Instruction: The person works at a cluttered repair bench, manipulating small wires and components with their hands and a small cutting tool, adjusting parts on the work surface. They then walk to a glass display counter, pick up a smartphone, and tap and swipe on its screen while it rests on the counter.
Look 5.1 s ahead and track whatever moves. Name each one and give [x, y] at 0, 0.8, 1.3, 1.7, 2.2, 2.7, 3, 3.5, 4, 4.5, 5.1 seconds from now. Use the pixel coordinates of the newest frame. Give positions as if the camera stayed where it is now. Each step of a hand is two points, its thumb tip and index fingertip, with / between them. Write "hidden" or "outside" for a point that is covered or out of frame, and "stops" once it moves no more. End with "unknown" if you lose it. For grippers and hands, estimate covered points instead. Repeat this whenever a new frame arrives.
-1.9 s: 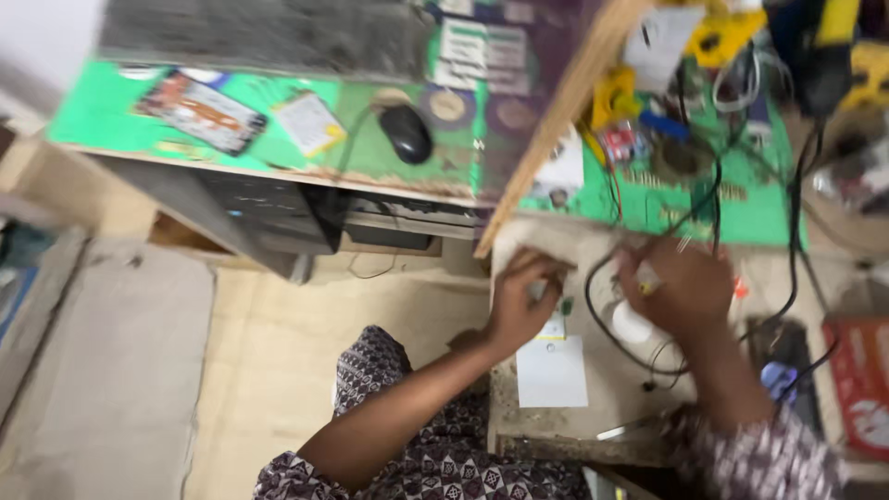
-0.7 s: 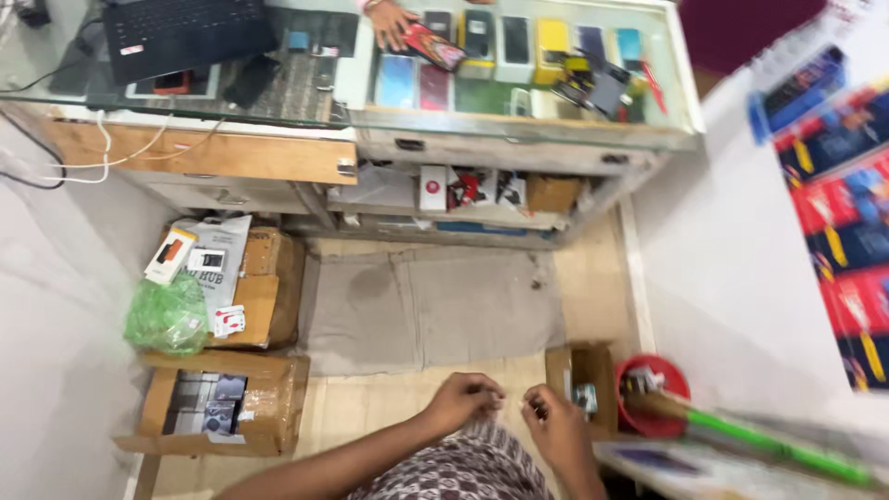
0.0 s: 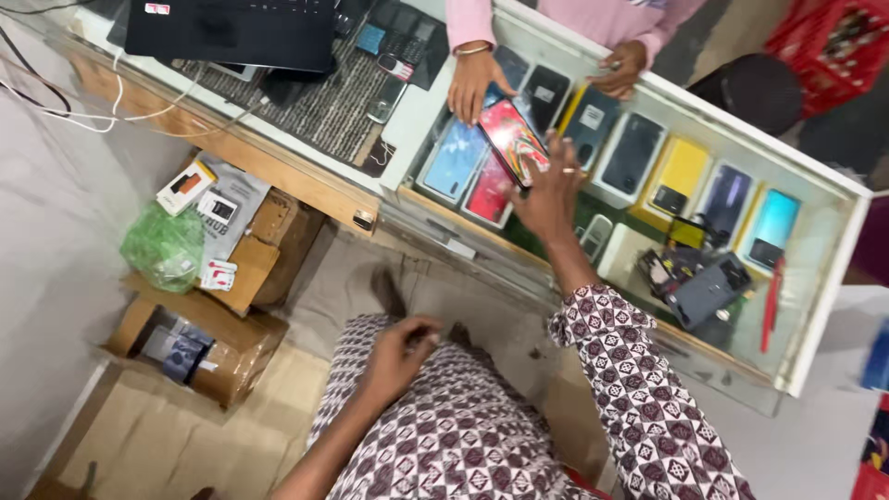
black smartphone with lit screen: [515, 142] [534, 137] [533, 164] stops
left hand: [432, 338]/[435, 326] [524, 178]/[520, 127] [498, 200]/[487, 164] [505, 215]/[501, 167] [506, 232]/[506, 171] stops
right hand: [510, 188]/[534, 152] [539, 209]/[569, 187] [527, 213]/[537, 190] [554, 201]/[556, 186] [520, 249]/[543, 219] [506, 236]/[525, 208] [528, 236]/[540, 217] [524, 239]/[533, 219] [540, 234]/[549, 219] [535, 222]/[557, 196] [514, 226]/[541, 204]

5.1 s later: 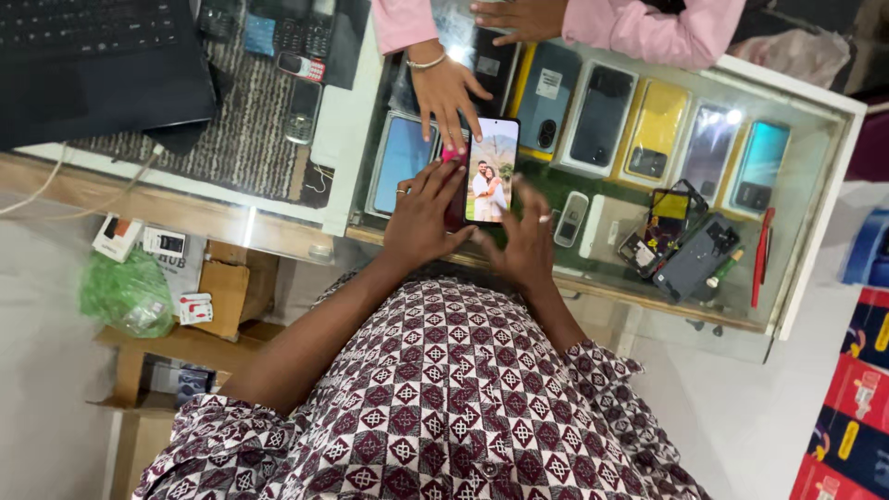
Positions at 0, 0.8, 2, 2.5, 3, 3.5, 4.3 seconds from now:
right hand: [484, 226]/[508, 193] [492, 219]/[516, 184] [496, 181]/[518, 174] [512, 183]/[521, 172] [516, 184]/[522, 168] [511, 197]/[524, 173] [508, 174]/[523, 147]

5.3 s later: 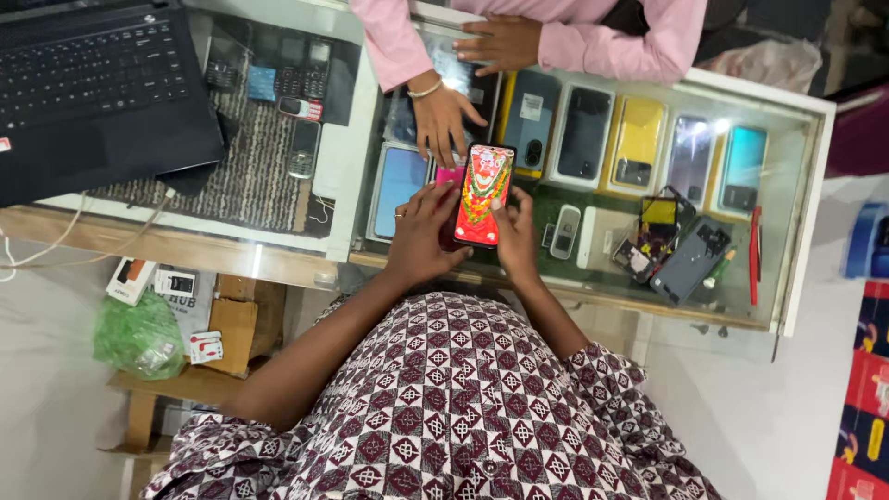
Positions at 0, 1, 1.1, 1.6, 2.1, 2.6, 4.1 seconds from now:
black smartphone with lit screen: [485, 196] [485, 220] [485, 220] [486, 215] [488, 196] [474, 179] [474, 179]
left hand: [469, 253]/[455, 192] [455, 188]/[488, 195] [455, 186]/[490, 194] [456, 185]/[485, 187] [460, 188]/[461, 190] [429, 215]/[404, 176] [436, 216]/[392, 164]
right hand: [495, 201]/[507, 187] [519, 211]/[512, 215] [517, 216]/[514, 209] [470, 266]/[526, 204] [474, 251]/[524, 193] [508, 213]/[545, 158] [515, 220]/[537, 196]

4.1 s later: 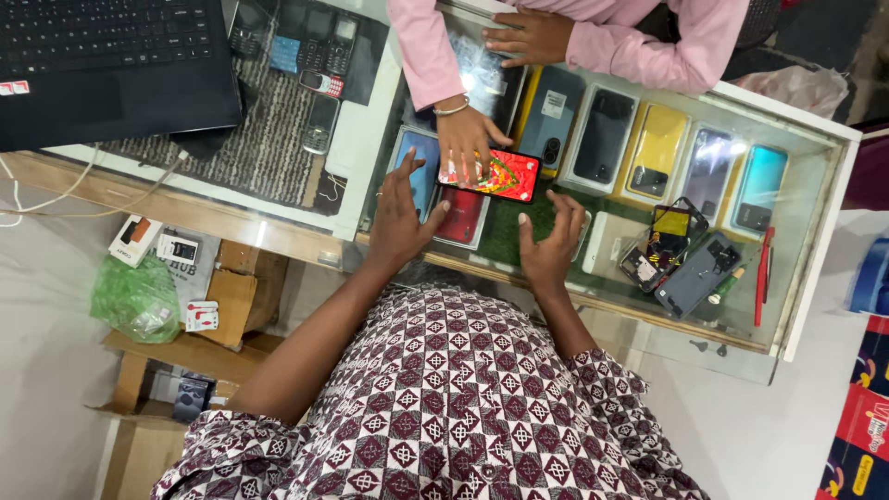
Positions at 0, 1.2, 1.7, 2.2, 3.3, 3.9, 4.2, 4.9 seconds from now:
left hand: [446, 205]/[408, 148] [447, 206]/[408, 147] [448, 206]/[409, 147] [448, 207]/[410, 148] [450, 208]/[412, 148] [454, 212]/[420, 150] [454, 226]/[437, 163] [451, 229]/[450, 173]
right hand: [524, 217]/[550, 195] [528, 215]/[546, 203] [527, 215]/[546, 202] [519, 218]/[549, 196] [499, 203]/[543, 151] [490, 215]/[542, 164] [484, 241]/[522, 189] [470, 190]/[479, 162]

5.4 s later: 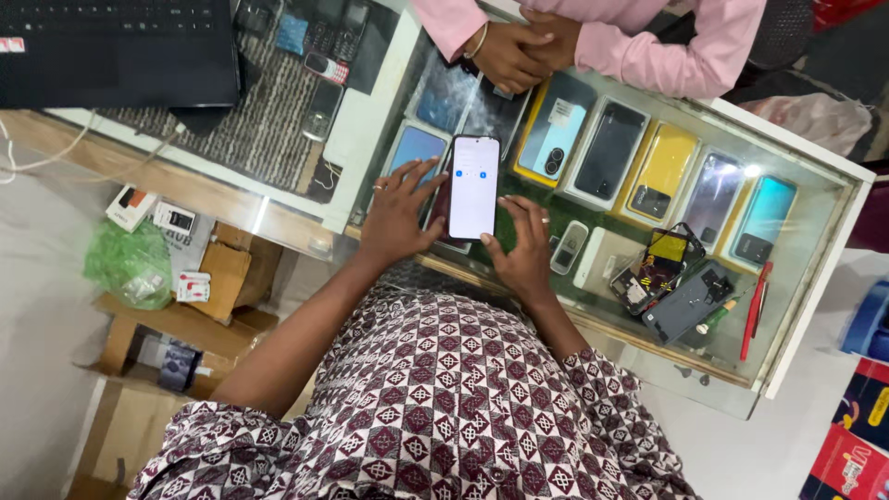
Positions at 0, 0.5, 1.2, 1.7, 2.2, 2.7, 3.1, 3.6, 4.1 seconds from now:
left hand: [439, 223]/[443, 176] [431, 209]/[434, 175] [446, 219]/[448, 179] [450, 222]/[451, 181] [447, 224]/[452, 183] [447, 224]/[453, 182] [448, 222]/[452, 179] [443, 219]/[448, 177] [444, 251]/[444, 183]
right hand: [483, 232]/[503, 201] [474, 198]/[490, 164] [477, 206]/[499, 169] [488, 200]/[515, 160] [503, 225]/[518, 205] [484, 241]/[517, 210] [477, 255]/[491, 234] [486, 234]/[515, 196] [481, 258]/[496, 232]

